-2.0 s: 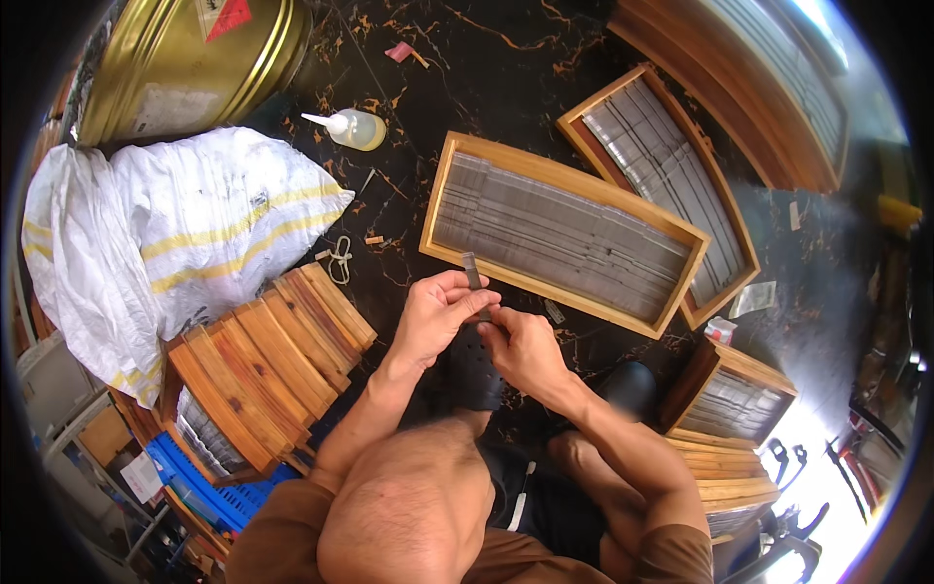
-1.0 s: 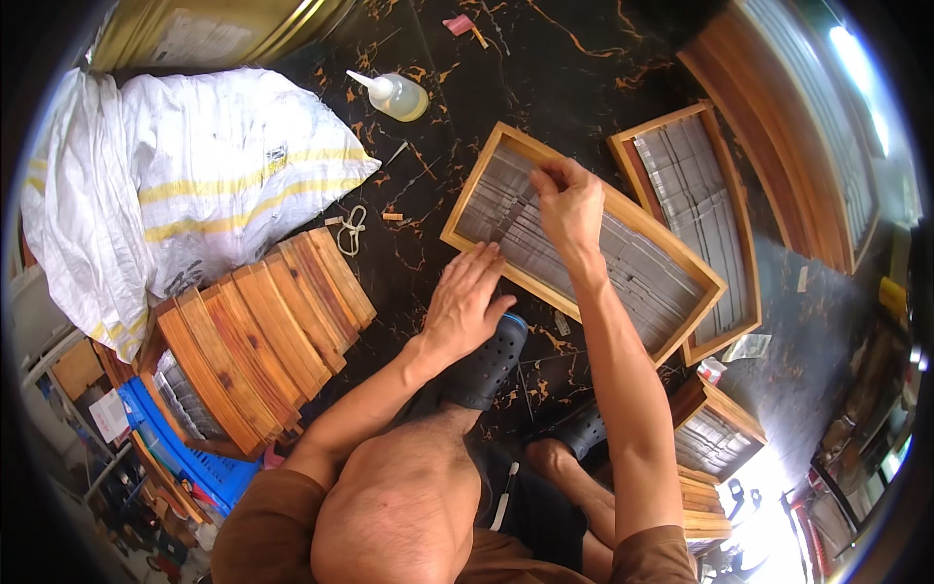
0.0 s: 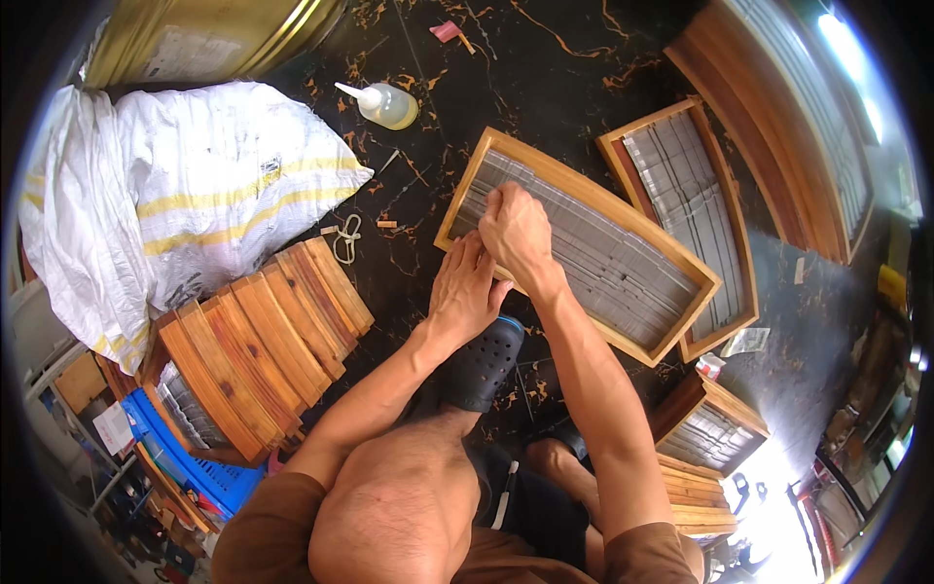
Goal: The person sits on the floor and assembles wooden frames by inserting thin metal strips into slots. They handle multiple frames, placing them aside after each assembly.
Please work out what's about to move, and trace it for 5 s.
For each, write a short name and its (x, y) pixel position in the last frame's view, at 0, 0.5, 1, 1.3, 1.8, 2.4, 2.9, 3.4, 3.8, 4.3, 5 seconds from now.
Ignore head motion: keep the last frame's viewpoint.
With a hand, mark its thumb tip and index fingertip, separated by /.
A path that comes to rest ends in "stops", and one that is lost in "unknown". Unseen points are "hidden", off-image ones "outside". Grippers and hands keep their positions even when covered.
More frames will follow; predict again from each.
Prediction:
wooden tray of metal strips: (581, 245) (581, 245) (582, 249) (596, 260) (374, 496) (193, 415) (199, 386) (206, 483) stops
wooden tray of metal strips with reddish inside: (686, 209) (686, 209) (686, 209) (686, 209) (686, 209) (686, 209) (686, 209) (686, 209) (686, 209) (683, 253) (650, 252)
bundle of thin metal strips: (511, 214) (483, 223) hidden hidden hidden hidden hidden hidden hidden hidden hidden
left hand: (506, 282)/(494, 237) (502, 278)/(491, 235) (455, 208)/(448, 196) (453, 217)/(443, 222) (184, 404)/(201, 393) (175, 432)/(182, 430) (178, 420)/(181, 414) (106, 408)/(93, 379) (601, 125)/(590, 107) (566, 164)/(546, 156) (534, 281)/(517, 275)
right hand: (496, 194)/(501, 204) (488, 185)/(479, 188) (675, 321)/(692, 320) (703, 323)/(707, 328) unknown

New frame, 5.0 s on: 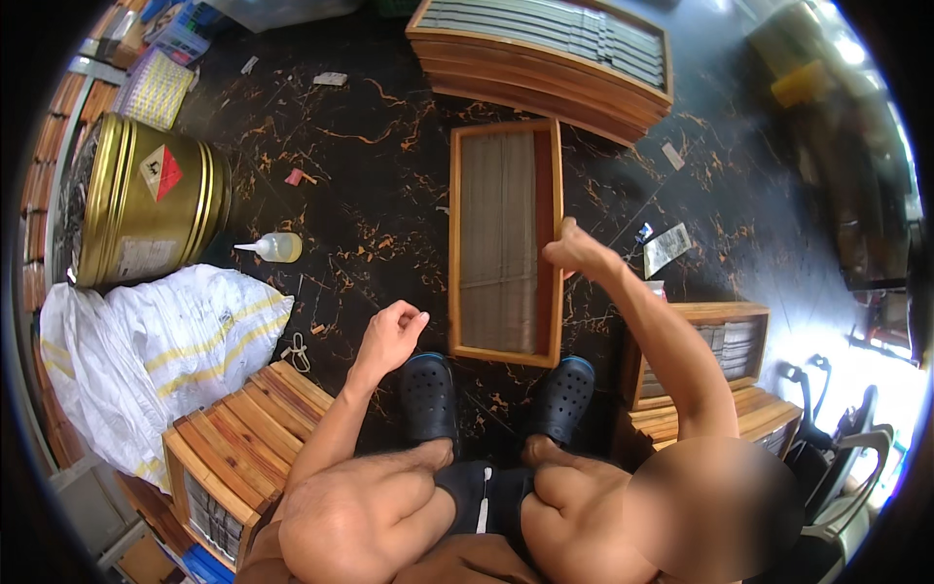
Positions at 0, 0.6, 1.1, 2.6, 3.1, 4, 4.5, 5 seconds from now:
wooden tray of metal strips with reddish inside: (504, 242) (457, 262) (446, 281) stops
bundle of thin metal strips: hidden hidden hidden (421, 316) (419, 327) (439, 341) (428, 330) (421, 324)
left hand: (425, 315)/(416, 318) (427, 321)/(421, 315) (441, 337)/(434, 334) (402, 294)/(411, 289) (405, 306)/(413, 288) (427, 317)/(432, 302) (411, 306)/(417, 291) (408, 305)/(412, 290)
right hand: (547, 248)/(562, 239) (474, 219)/(464, 214) (497, 285)/(512, 269) (461, 354)/(468, 339) (457, 370)/(458, 352) (454, 352)/(458, 361) (459, 345)/(464, 352) (453, 352)/(464, 350)

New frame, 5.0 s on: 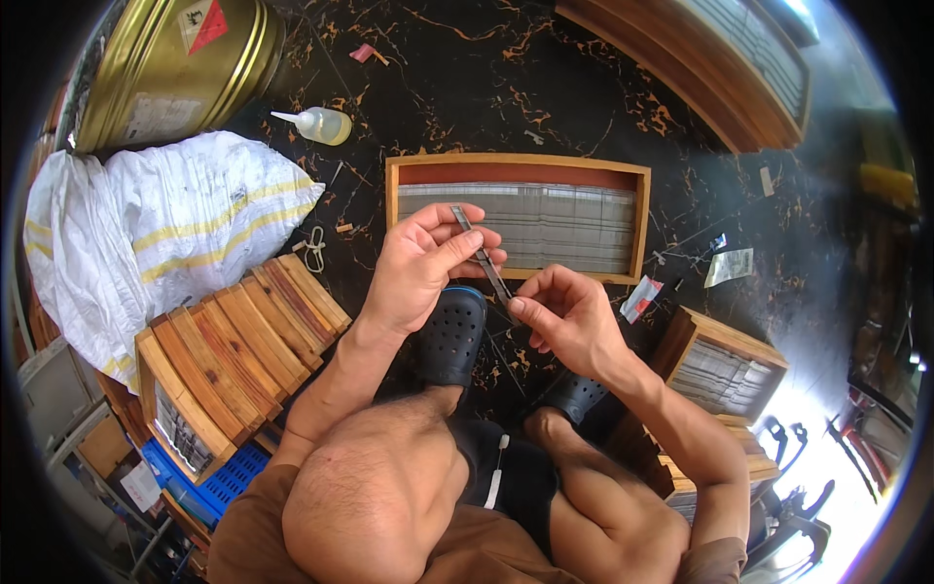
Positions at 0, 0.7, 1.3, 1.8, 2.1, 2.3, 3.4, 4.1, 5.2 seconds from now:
bundle of thin metal strips: (483, 260) (488, 265) (494, 283) (500, 287) (490, 268) (488, 282) (497, 296) (496, 299) (494, 328)
left hand: (475, 233)/(482, 216) (485, 249)/(498, 232) (498, 268)/(503, 229) (503, 272)/(507, 231) (492, 255)/(487, 221) (489, 251)/(481, 224) (501, 262)/(495, 237) (500, 262)/(496, 245) (499, 301)/(509, 252)
right hand: (512, 303)/(522, 303) (504, 353)/(499, 340) (563, 245)/(558, 244) (555, 255)/(561, 249) (497, 317)/(501, 306) (500, 324)/(493, 321) (514, 337)/(495, 335) (513, 340)/(495, 340) (502, 382)/(486, 381)

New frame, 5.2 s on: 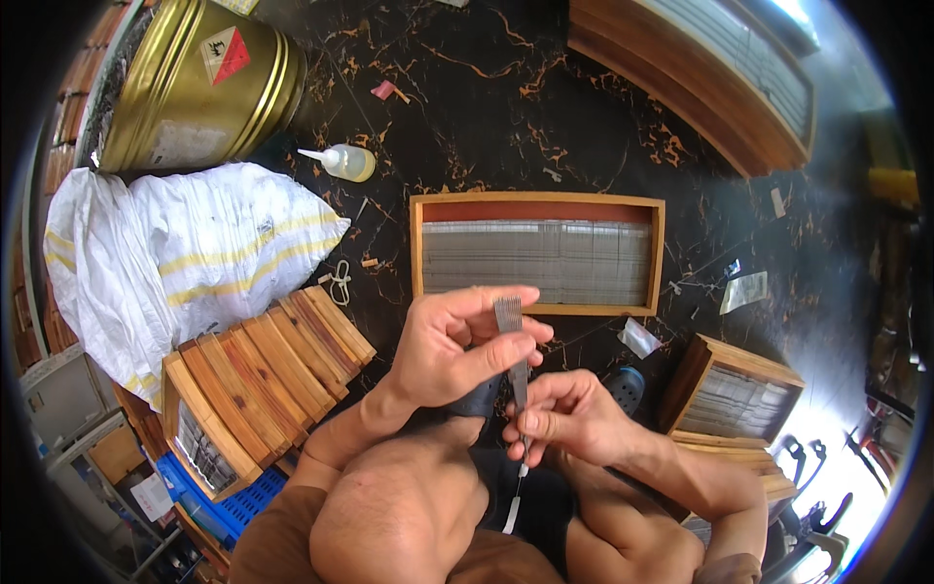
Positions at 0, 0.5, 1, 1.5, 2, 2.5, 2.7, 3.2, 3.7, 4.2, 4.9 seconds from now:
bundle of thin metal strips: (517, 365) (522, 386) (523, 382) (521, 379) (520, 379) (518, 381) (521, 383) (531, 326) (503, 262) (497, 261) (495, 273)
left hand: (522, 341)/(531, 293) (529, 368)/(537, 321) (527, 360)/(536, 313) (525, 359)/(536, 308) (526, 360)/(538, 304) (524, 359)/(538, 302) (526, 354)/(538, 303) (529, 311)/(535, 303) (505, 243)/(506, 240) (501, 246)/(493, 240) (424, 261)/(407, 258)
right hand: (524, 414)/(508, 414) (533, 438)/(510, 438) (535, 431)/(511, 430) (533, 429)/(511, 428) (534, 424)/(511, 424) (534, 424)/(511, 423) (527, 420)/(509, 417) (546, 361)/(552, 351) (594, 303)/(604, 284) (631, 288)/(638, 276) (647, 281)/(658, 276)

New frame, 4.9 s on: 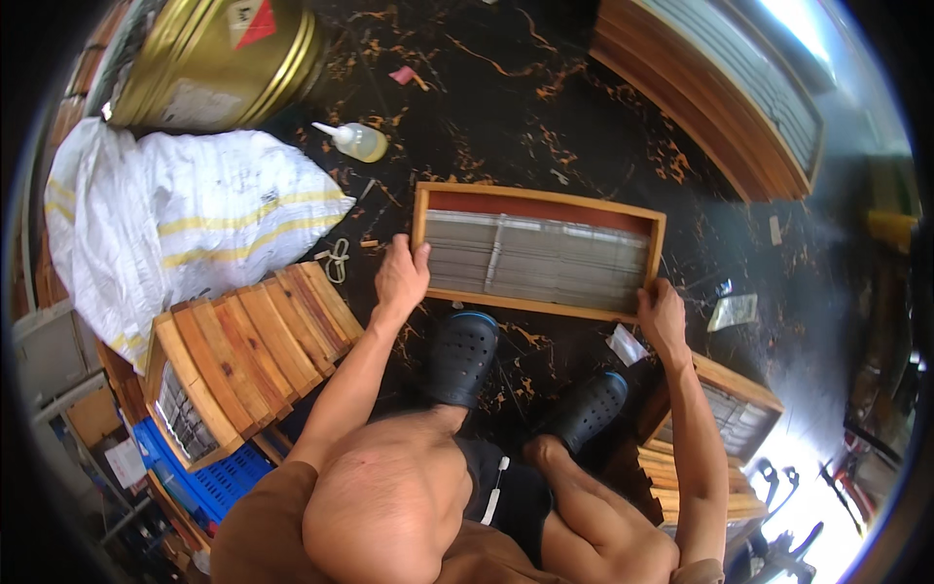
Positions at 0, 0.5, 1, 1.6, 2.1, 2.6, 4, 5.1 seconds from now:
wooden tray of metal strips with reddish inside: (536, 253) (502, 287) (115, 497) (146, 434) (156, 397) stops
stack of wooden trays of metal strips: (718, 91) (718, 91) (718, 91) (718, 91) (718, 91) (718, 91) (655, 149) (660, 188)
plastic squeeze bottle of oil: (358, 142) (358, 142) (358, 142) (358, 142) (358, 142) (358, 142) (358, 142) (521, 5)
left hand: (425, 246)/(408, 241) (366, 276)/(353, 291) (139, 423)/(147, 429) (174, 446)/(181, 449) (173, 450)/(171, 446) (90, 228)/(107, 220) (484, 126)/(497, 125) outside
right hand: (641, 291)/(652, 288) (784, 300)/(780, 301) (174, 382)/(197, 370) (200, 427)/(215, 409) (317, 289)/(345, 264) (815, 201)/(797, 194) (769, 227)/(742, 211) (760, 234)/(738, 221)

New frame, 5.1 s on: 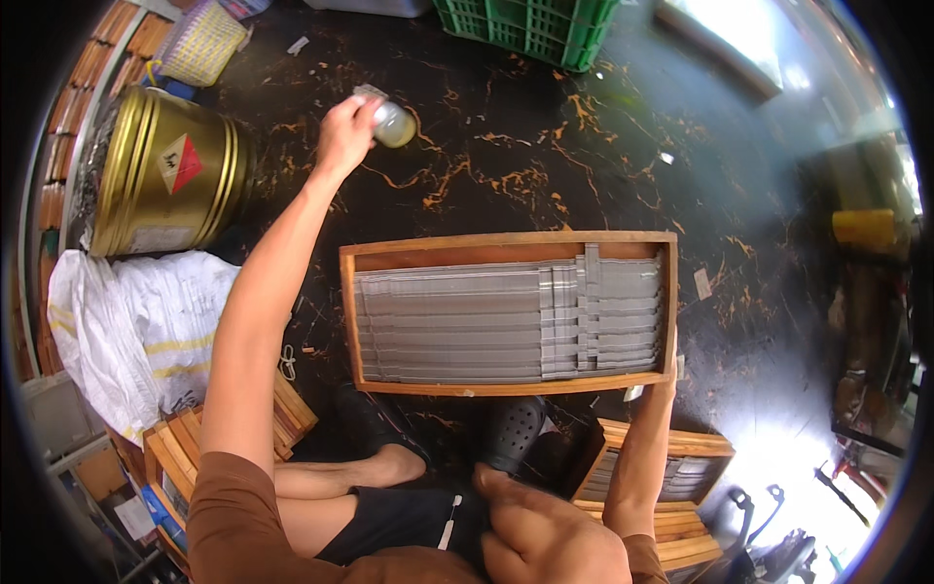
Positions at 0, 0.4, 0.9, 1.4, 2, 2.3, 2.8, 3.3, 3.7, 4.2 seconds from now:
plastic squeeze bottle of oil: (390, 123) (479, 118) stops
bundle of flat metal strips: hidden hidden hidden hidden hidden hidden (577, 321) (586, 330) (489, 320) (446, 367)
left hand: (377, 103)/(380, 107) (478, 93)/(472, 90) (550, 331)/(550, 301) (579, 400)/(594, 350) (552, 413)/(579, 372) (557, 421)/(582, 384) (556, 414)/(581, 384) (602, 339)/(609, 323) (486, 294)/(500, 291) (425, 348)/(431, 350)
right hand: (669, 304)/(647, 291) (669, 300)/(647, 297) (709, 342)/(708, 336) (657, 369)/(658, 348) (645, 315)/(647, 296) (613, 270)/(600, 255) (582, 275)/(580, 265) (596, 314)/(600, 302) (578, 379)/(593, 348) (484, 411)/(481, 390)

